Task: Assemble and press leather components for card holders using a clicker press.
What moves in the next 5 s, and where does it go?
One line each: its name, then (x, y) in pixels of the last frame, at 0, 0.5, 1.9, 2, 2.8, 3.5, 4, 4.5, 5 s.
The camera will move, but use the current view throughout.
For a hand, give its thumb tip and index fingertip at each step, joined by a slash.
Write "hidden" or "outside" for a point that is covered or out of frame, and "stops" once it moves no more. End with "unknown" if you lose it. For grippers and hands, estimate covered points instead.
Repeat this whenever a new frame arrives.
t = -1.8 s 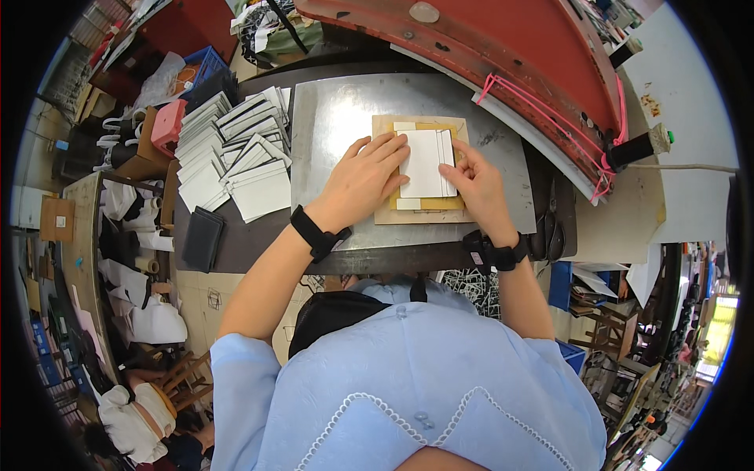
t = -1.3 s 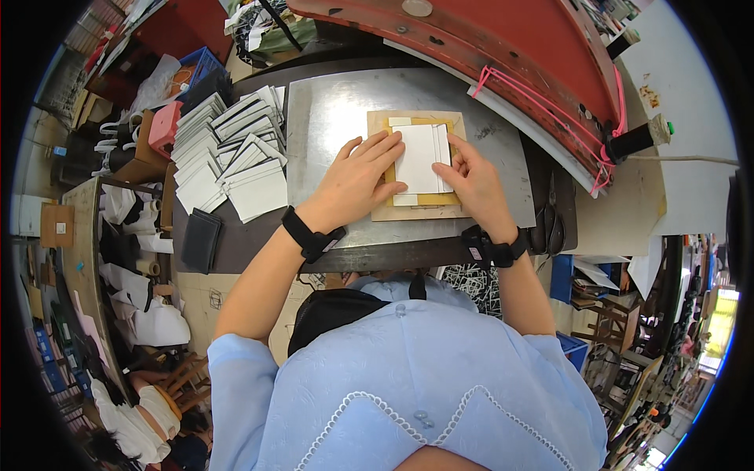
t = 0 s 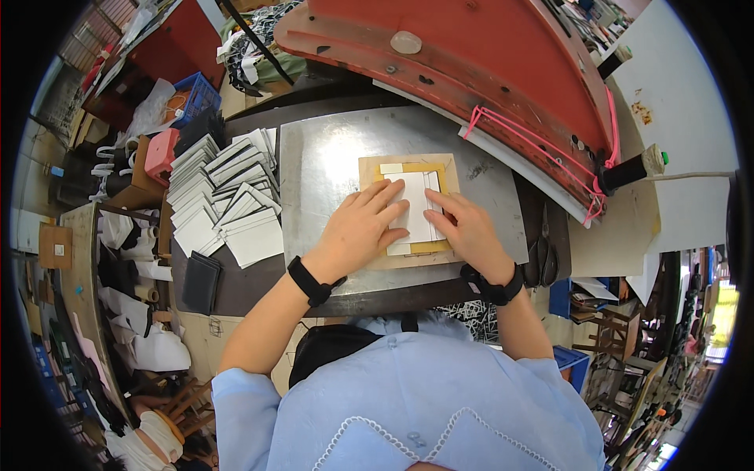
red clicker press swing arm: (495, 77) (495, 77) (508, 56) (504, 55) (495, 73) (429, 149) (409, 157) (410, 156) (481, 121)
white and black leather card holder: (415, 207) (412, 208) (421, 207) (419, 209) (412, 228) hidden hidden hidden hidden
left hand: (401, 234)/(405, 205) (403, 232)/(413, 198) (408, 230)/(418, 201) (409, 231)/(418, 202) (412, 305)/(425, 287) (265, 403)/(338, 326) (242, 354)/(292, 315) (230, 387)/(291, 319) (480, 339)/(508, 276)
right hand: (432, 217)/(431, 197) (428, 221)/(428, 192) (626, 170)/(644, 166) (633, 165)/(648, 164) (587, 226)/(617, 197) (670, 208)/(643, 161) (636, 218)/(613, 196) (654, 212)/(619, 176) (676, 239)/(659, 190)

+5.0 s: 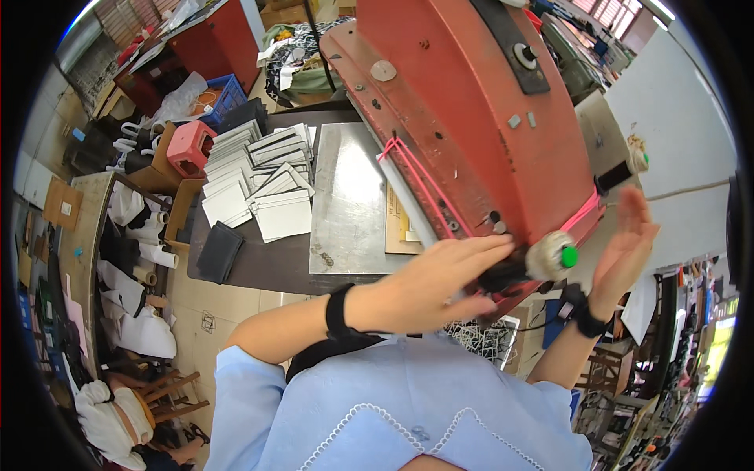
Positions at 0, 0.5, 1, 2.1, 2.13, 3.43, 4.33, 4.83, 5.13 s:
red clicker press swing arm: (489, 135) (511, 93) stops
white and black leather card holder: hidden (427, 204) (425, 204) (408, 228) (410, 227) (362, 257) (223, 253) stops
white and black leather card holder: (283, 217) (283, 217) (283, 217) (283, 217) (283, 217) (283, 217) (283, 215) (369, 287) (433, 232)
left hand: (485, 307)/(509, 243) (408, 232)/(414, 218) (407, 231)/(414, 217) (397, 233)/(403, 218) (396, 235)/(406, 217) (342, 255)/(345, 242) (272, 220)/(266, 202) (371, 269)/(379, 251) (399, 218)/(400, 197)
right hand: (656, 227)/(638, 190) (587, 210)/(627, 200) (440, 214)/(451, 219) (435, 238)/(432, 227) (436, 240)/(433, 229) (413, 263)/(408, 248) (432, 262)/(424, 257) (418, 268)/(410, 258) (456, 237)/(448, 235)

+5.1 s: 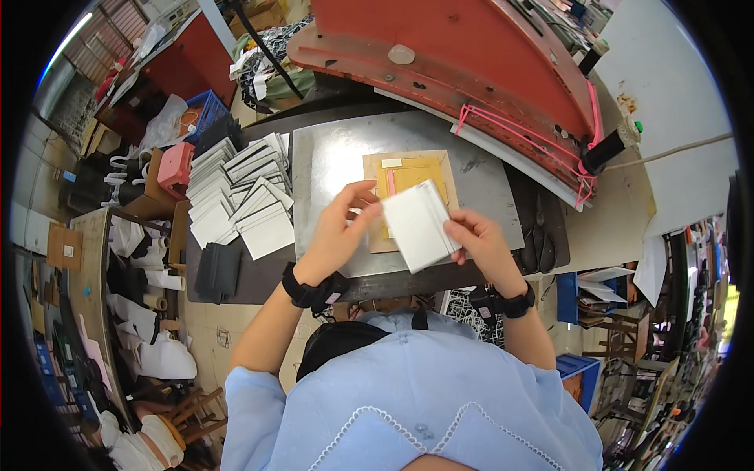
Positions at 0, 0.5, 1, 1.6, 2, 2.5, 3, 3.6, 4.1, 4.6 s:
white and black leather card holder: (421, 225) (417, 194) stops
left hand: (381, 216)/(381, 193) (393, 220)/(392, 195) (391, 223)/(389, 198) (390, 221)/(391, 197) (398, 223)/(394, 193) (396, 221)/(393, 192) (404, 217)/(408, 192) (409, 220)/(415, 188) stops
right hand: (445, 228)/(437, 226) (434, 202)/(440, 191) (430, 207)/(438, 191) (431, 206)/(438, 189) (431, 207)/(439, 191) (430, 205)/(437, 190) (429, 206)/(438, 190) (428, 214)/(425, 186) (434, 227)/(427, 204) (430, 236)/(425, 213)

